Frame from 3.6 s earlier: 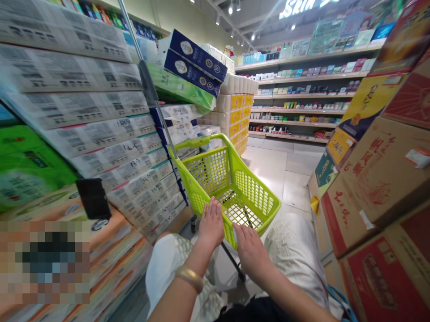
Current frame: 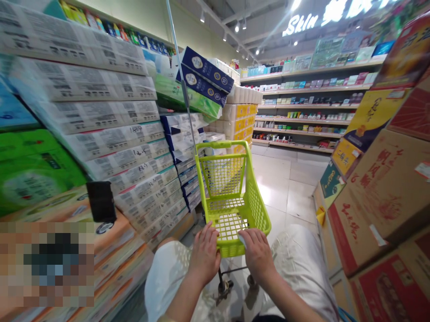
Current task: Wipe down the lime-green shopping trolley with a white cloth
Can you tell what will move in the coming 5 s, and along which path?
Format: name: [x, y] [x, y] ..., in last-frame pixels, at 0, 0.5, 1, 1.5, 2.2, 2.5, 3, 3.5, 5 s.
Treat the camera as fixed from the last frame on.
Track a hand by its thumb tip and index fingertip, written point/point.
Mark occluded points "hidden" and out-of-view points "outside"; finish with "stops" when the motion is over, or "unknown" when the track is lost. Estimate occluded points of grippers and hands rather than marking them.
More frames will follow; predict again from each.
lime-green shopping trolley: [229, 197] [229, 196] [229, 196] [230, 197] [229, 197] [229, 196] [227, 198] [226, 200] [236, 203]
small white cloth: [241, 238] [239, 238] [231, 241] [225, 242] [235, 242] [230, 242] [240, 242] [251, 245] [232, 246]
left hand: [214, 251]/[220, 235] [214, 250]/[220, 234] [214, 250]/[221, 234] [215, 251]/[221, 235] [214, 253]/[220, 235] [218, 252]/[223, 237] [219, 257]/[224, 238] [226, 265]/[232, 254] [224, 260]/[223, 256]
right hand: [246, 242]/[236, 233] [243, 242]/[234, 234] [236, 242]/[228, 237] [231, 244]/[222, 239] [240, 243]/[231, 238] [236, 244]/[229, 240] [247, 242]/[239, 239] [256, 245]/[247, 243] [238, 245]/[227, 241]

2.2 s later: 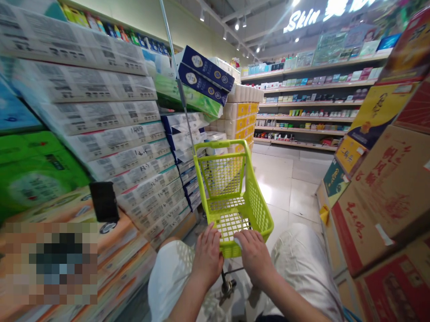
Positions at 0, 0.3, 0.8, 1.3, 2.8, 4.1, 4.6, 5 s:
lime-green shopping trolley: [230, 197] [231, 196] [229, 197] [227, 200] [238, 202] [245, 202] stops
small white cloth: [238, 241] [232, 242] [243, 241] [254, 245] [234, 246] [220, 243] [223, 230] [237, 223]
left hand: [216, 253]/[222, 235] [220, 252]/[225, 237] [221, 257]/[227, 237] [229, 265]/[234, 254] [227, 260]/[226, 256] [219, 250]/[216, 249] [212, 246]/[212, 245] [214, 248]/[217, 248]
right hand: [242, 243]/[233, 238] [239, 244]/[231, 240] [249, 242]/[242, 238] [259, 245]/[249, 243] [241, 245]/[229, 241] [222, 243]/[215, 239] [227, 231]/[220, 229] [240, 225]/[231, 222]

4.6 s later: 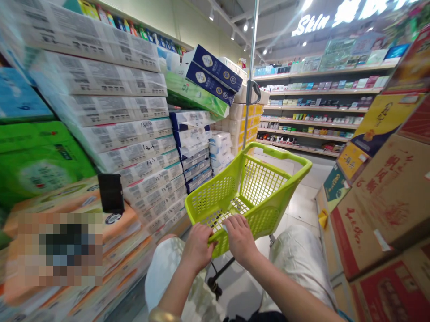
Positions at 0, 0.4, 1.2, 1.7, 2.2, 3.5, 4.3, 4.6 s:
small white cloth: [226, 226] [240, 221] [222, 234] [225, 234] [222, 237] [244, 219] [237, 216] [229, 217]
left hand: [214, 241]/[215, 241] [217, 243]/[220, 243] [218, 244]/[220, 243] [218, 245]/[220, 245] [220, 246]/[222, 244] [218, 245]/[220, 246] [204, 236]/[207, 230] [221, 233]/[223, 213]
right hand: [230, 228]/[224, 225] [243, 222]/[234, 219] [226, 235]/[220, 231] [228, 234]/[222, 231] [225, 237]/[219, 234] [246, 220]/[238, 219] [240, 216]/[233, 214] [232, 218]/[227, 215]

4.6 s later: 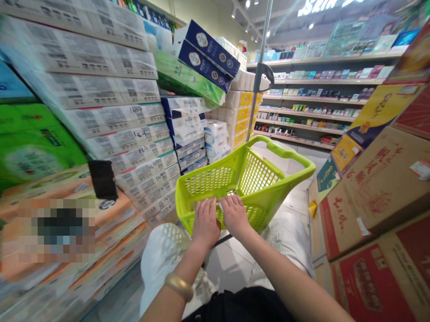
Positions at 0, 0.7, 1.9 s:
small white cloth: [220, 205] [229, 206] [240, 202]
left hand: [212, 220]/[214, 201] [216, 224]/[219, 209] [214, 225]/[217, 210]
right hand: [223, 206]/[218, 203] [234, 206]/[228, 204] [243, 203]/[235, 201]

